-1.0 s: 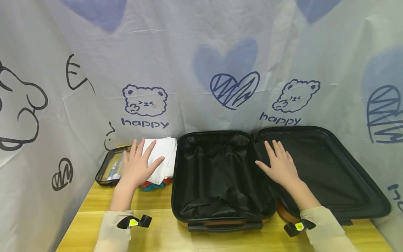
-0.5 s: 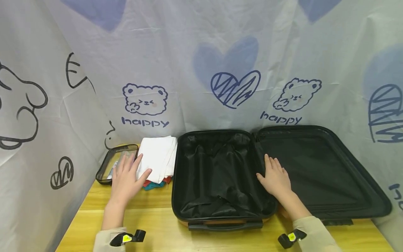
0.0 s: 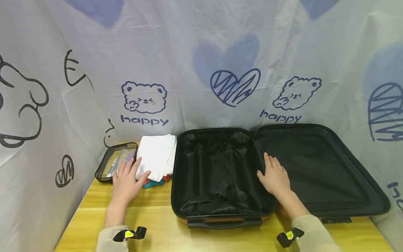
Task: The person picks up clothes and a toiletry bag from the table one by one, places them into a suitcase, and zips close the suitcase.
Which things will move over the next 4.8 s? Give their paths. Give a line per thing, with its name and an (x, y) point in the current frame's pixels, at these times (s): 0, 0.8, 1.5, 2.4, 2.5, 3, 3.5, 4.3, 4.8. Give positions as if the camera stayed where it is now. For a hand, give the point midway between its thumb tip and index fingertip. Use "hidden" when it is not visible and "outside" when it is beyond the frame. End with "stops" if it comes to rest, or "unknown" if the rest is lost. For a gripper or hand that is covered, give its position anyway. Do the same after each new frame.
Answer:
left hand: (148, 163) (147, 148) (149, 145) (151, 143) (151, 143) (152, 143) (156, 140) (160, 142) (158, 139)

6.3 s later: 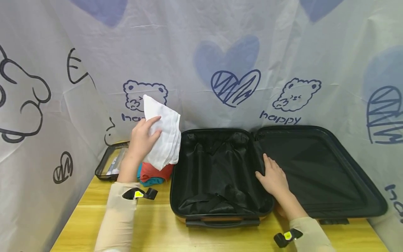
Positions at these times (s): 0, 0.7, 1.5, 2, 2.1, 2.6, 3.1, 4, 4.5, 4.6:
folded white garment: (162, 132) (182, 131) (204, 132) (204, 142) (203, 145) (201, 155) (199, 161) (200, 163) (204, 162) (204, 164)
left hand: (161, 123) (180, 122) (201, 122) (202, 131) (201, 132) (200, 138) (195, 146) stops

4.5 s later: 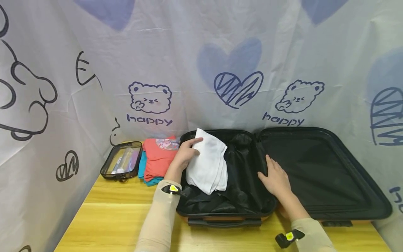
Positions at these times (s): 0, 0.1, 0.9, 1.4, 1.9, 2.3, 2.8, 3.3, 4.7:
left hand: (198, 146) (197, 147) (213, 159) (212, 155) (206, 138) (193, 133) (172, 131) (157, 134) (159, 149)

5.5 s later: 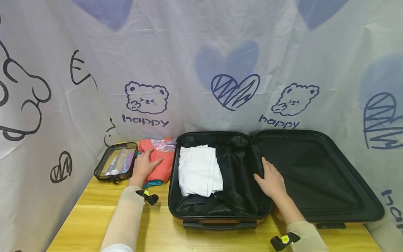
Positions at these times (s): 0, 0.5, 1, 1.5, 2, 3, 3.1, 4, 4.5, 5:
folded coral printed shirt: (157, 160) (157, 159) (157, 159) (155, 158) (151, 151) (159, 135) (163, 134) (197, 137) (208, 149) (208, 159)
left hand: (159, 152) (159, 151) (160, 151) (158, 145) (153, 137) (162, 121) (165, 121) (197, 125) (207, 136) (208, 144)

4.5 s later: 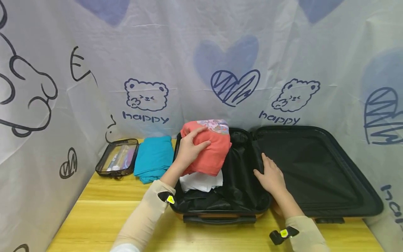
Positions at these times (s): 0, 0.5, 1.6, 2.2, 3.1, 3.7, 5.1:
folded coral printed shirt: (207, 146) (206, 156) (200, 165) stops
left hand: (207, 133) (208, 141) (200, 154) (194, 152) (212, 153) (210, 156) (192, 126)

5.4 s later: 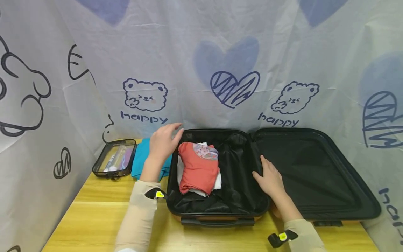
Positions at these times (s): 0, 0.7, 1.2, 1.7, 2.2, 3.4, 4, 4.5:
folded teal garment: (145, 160) (145, 160) (145, 160) (145, 160) (145, 160) (158, 160) stops
left hand: (182, 127) (156, 132) (153, 140) (152, 148) (152, 150) (157, 152) (160, 155) (158, 156)

